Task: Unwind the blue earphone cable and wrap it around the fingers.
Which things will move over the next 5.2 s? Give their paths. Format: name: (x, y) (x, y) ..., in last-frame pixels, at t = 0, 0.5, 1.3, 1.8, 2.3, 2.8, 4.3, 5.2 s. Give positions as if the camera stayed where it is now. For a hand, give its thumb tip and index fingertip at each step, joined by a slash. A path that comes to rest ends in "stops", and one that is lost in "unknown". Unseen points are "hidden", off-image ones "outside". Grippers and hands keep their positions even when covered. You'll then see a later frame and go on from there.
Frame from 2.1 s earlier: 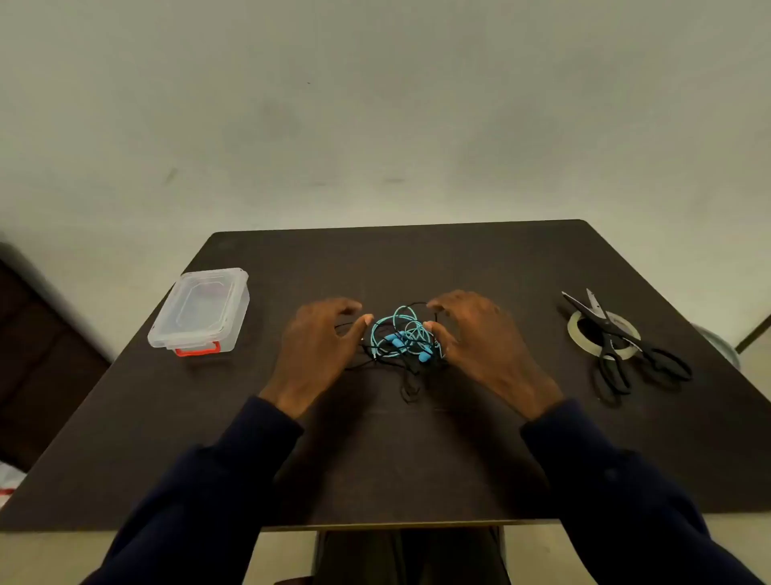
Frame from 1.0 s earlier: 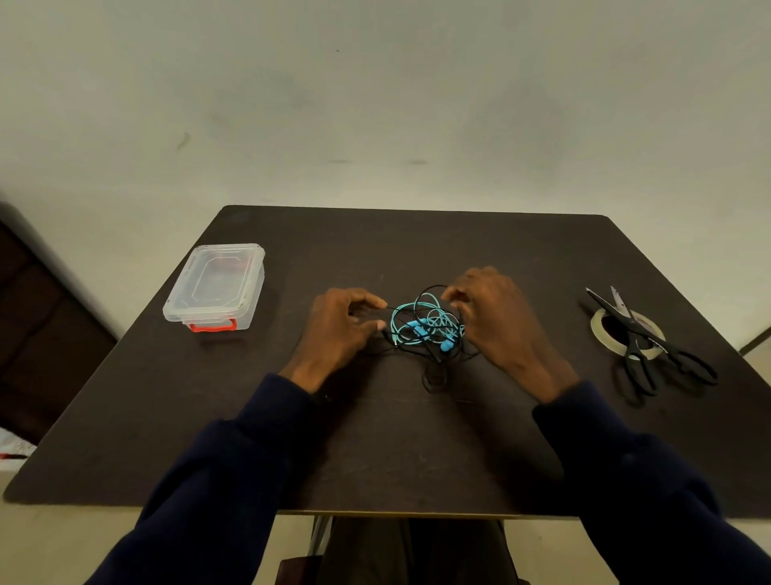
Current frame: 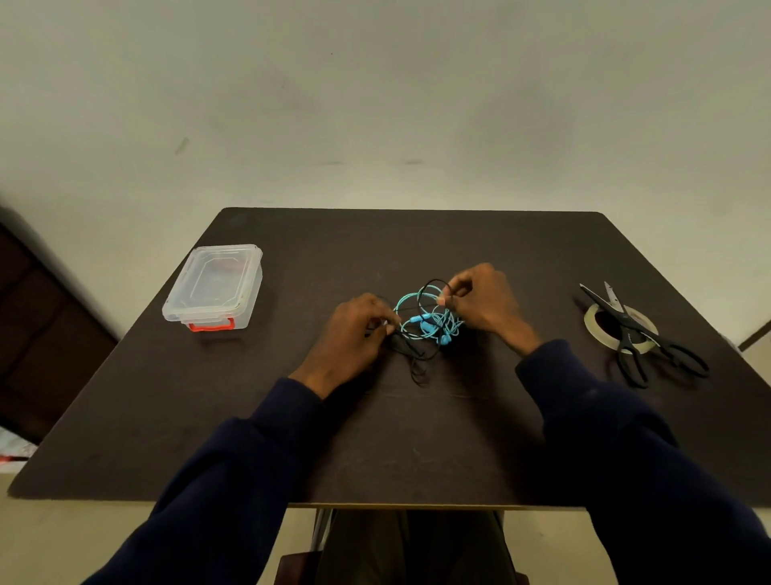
blue earphones: (429, 317) (429, 298) (375, 281) (405, 273) (388, 285) (382, 268) (375, 279) (363, 298)
black earphones: (414, 340) (429, 337) (417, 332) (397, 330) (435, 335) (427, 335) (427, 331) (436, 324)
left hand: (391, 328)/(402, 323) (412, 287)/(415, 280) (359, 247)/(365, 249) (385, 256)/(393, 252) (356, 250)/(369, 250) (357, 221)/(370, 226) (354, 230)/(367, 234) (344, 257)/(357, 264)
right hand: (438, 301)/(442, 302) (446, 276)/(441, 270) (463, 316)/(463, 299) (401, 305)/(418, 268) (451, 304)/(449, 296) (413, 296)/(410, 267) (423, 305)/(421, 293) (457, 268)/(451, 269)

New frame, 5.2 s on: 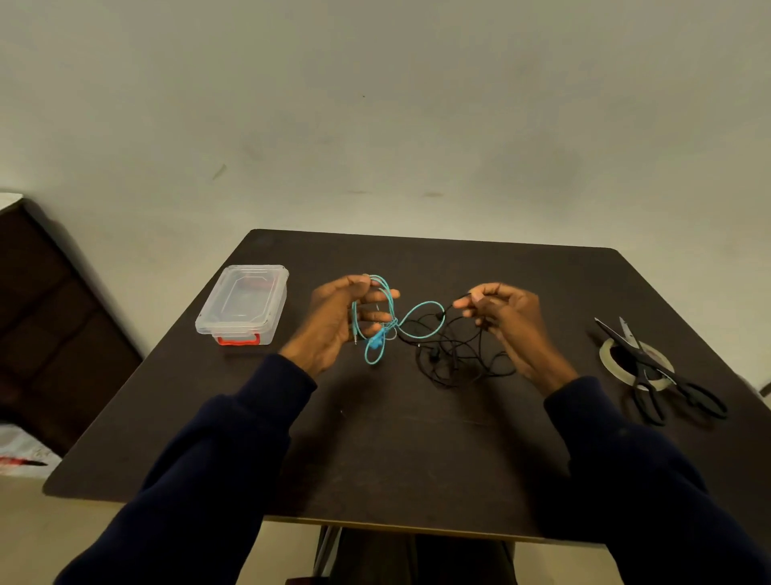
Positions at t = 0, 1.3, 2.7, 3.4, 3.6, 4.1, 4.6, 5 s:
blue earphones: (384, 321) (405, 336) (427, 329) (382, 313) (391, 335) (406, 347) stops
black earphones: (454, 350) (460, 350) (448, 370) stops
left hand: (369, 281)/(380, 288) (423, 313)/(416, 308) (371, 324)/(379, 329) (309, 255)/(312, 248) (362, 279)/(373, 279) (376, 277)/(391, 274) (363, 326)/(372, 321) (403, 322)/(404, 319)
right hand: (475, 297)/(470, 298) (456, 300)/(454, 300) (440, 304)/(440, 312) (448, 323)/(446, 330) (432, 333)/(430, 333) (414, 338)/(416, 334) (436, 311)/(433, 316) (440, 323)/(439, 322)

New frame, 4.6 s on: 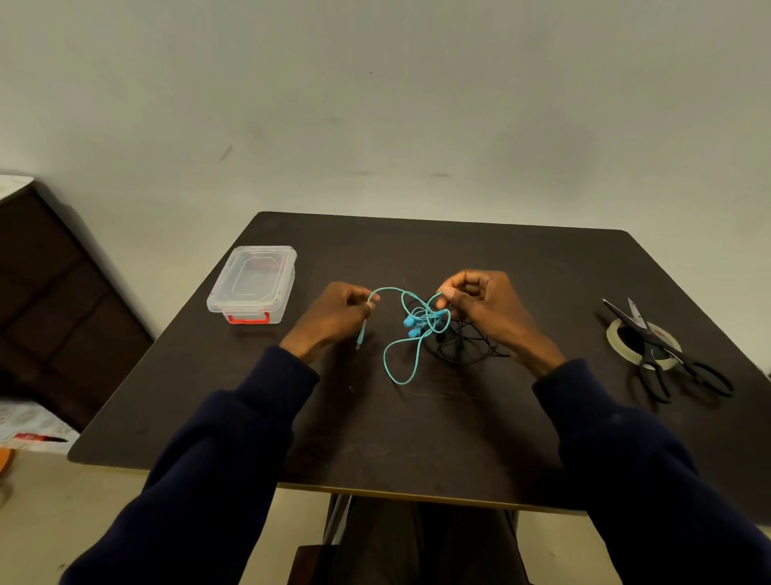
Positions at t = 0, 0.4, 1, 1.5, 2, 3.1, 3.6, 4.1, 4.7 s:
blue earphones: (416, 323) (417, 326) (415, 321) (412, 300) (412, 316) (402, 318) (398, 323) (409, 323) (403, 335)
left hand: (371, 304)/(379, 300) (411, 301)/(411, 298) (396, 268)/(402, 282) (355, 277)/(361, 275) (353, 272)/(360, 278) (390, 282)/(406, 280) (358, 292)/(377, 292) (397, 303)/(398, 301) (394, 295)/(393, 294)
right hand: (443, 290)/(440, 295) (447, 301)/(446, 301) (432, 302)/(433, 302) (467, 285)/(460, 289) (459, 291)/(459, 283) (397, 305)/(407, 289) (408, 285)/(405, 296) (411, 283)/(412, 282) (430, 302)/(417, 280)

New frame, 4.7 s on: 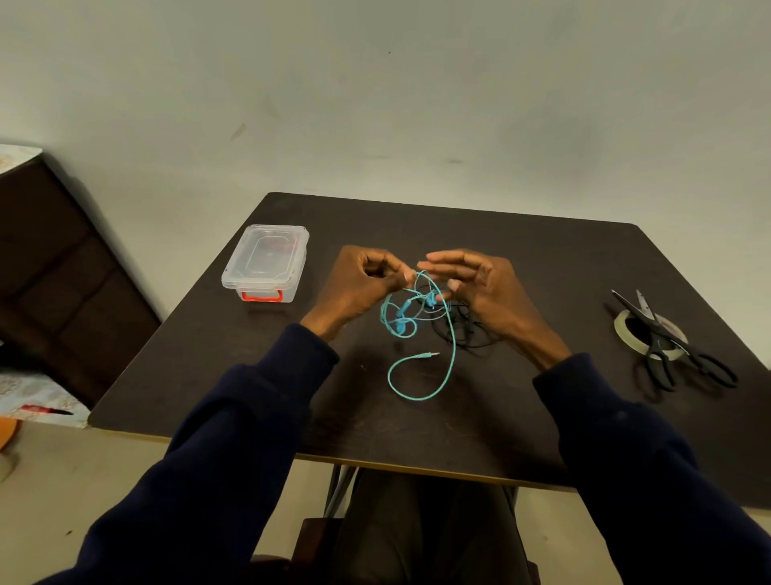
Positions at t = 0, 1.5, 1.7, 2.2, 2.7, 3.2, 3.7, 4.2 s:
blue earphones: (417, 316) (419, 328) (413, 323) (402, 306) (417, 330) (428, 333) (419, 340) (415, 321)
left hand: (410, 276)/(409, 275) (392, 319)/(363, 314) (391, 302)/(388, 262) (386, 277)/(388, 286) (368, 281)/(375, 295) (427, 320)/(425, 320) (411, 301)/(422, 298) (372, 276)/(380, 268)
right hand: (445, 285)/(432, 263) (446, 293)/(431, 304) (437, 287)/(425, 295) (446, 279)/(432, 277) (458, 305)/(450, 300) (452, 299)/(451, 297) (428, 338)/(434, 320) (451, 322)/(451, 323)

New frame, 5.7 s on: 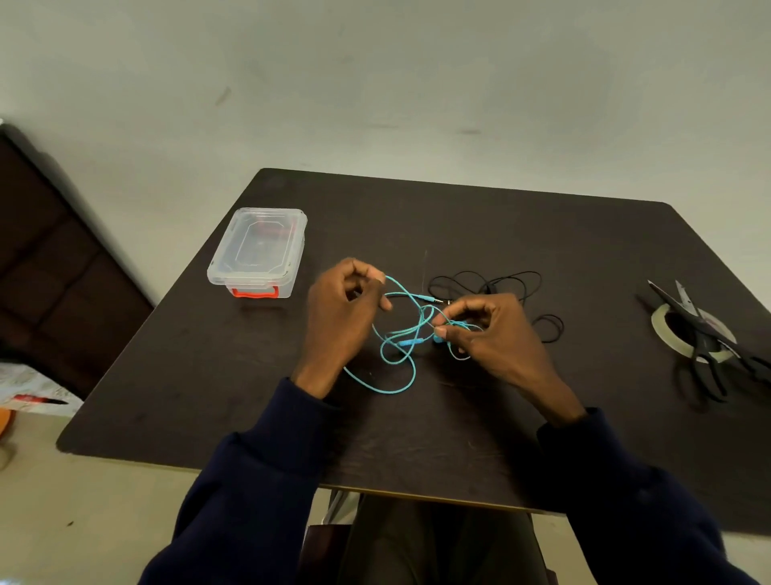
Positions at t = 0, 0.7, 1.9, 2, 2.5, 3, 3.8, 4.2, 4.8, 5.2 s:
blue earphones: (407, 330) (413, 332) (408, 323) (407, 323) (402, 319) (398, 320) (392, 324) (380, 322) (398, 324) (392, 322)
left hand: (379, 276)/(383, 282) (404, 313)/(427, 288) (383, 289)/(409, 274) (414, 292)/(419, 286) (402, 292)/(401, 291) (387, 287)/(381, 285) (379, 305)/(384, 302) (377, 300)/(379, 296) (394, 312)/(398, 301) (380, 314)/(382, 303)
right hand: (436, 327)/(435, 322) (428, 322)/(430, 312) (437, 296)/(433, 312) (439, 287)/(430, 310) (430, 292)/(424, 312) (425, 317)/(424, 308) (450, 292)/(436, 280) (381, 328)/(387, 311) (420, 270)/(418, 281) (458, 249)/(444, 281)

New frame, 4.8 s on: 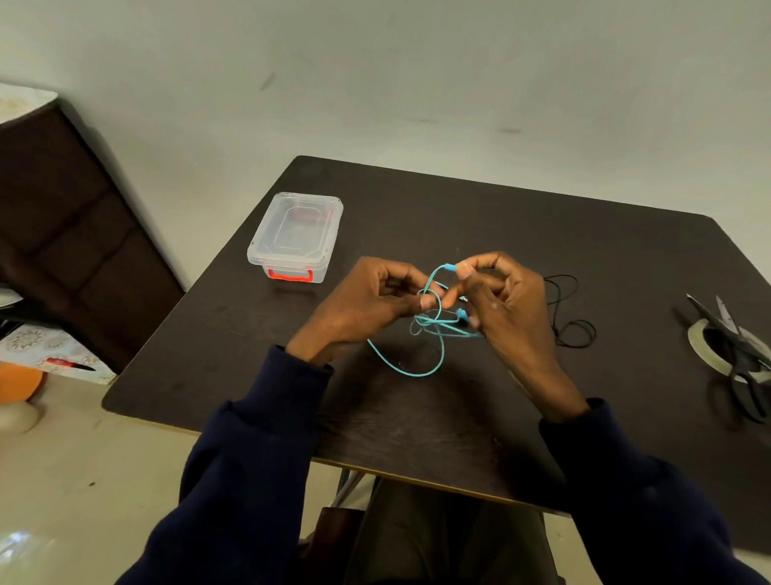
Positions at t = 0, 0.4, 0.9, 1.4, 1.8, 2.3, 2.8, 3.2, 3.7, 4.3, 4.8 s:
blue earphones: (434, 316) (427, 313) (425, 308) (418, 322) (418, 308) (422, 306) (423, 307) (414, 316) (413, 321) (418, 319) (407, 315)
left hand: (431, 304)/(435, 293) (415, 305)/(417, 295) (407, 299)/(413, 287) (423, 298)/(419, 280) (412, 296)/(414, 275) (421, 292)/(417, 258) (422, 287)/(414, 262) (430, 292)/(419, 269) (430, 299)/(419, 281) (417, 269)/(428, 283) (384, 254)/(388, 250)
right hand: (461, 264)/(457, 274) (502, 245)/(484, 276) (500, 277)/(488, 285) (411, 297)/(425, 284) (457, 274)/(452, 269) (447, 281)/(445, 292) (449, 285)/(449, 274) (427, 286)/(431, 284) (427, 290)/(428, 291) (441, 286)/(442, 293) (452, 281)/(450, 279)

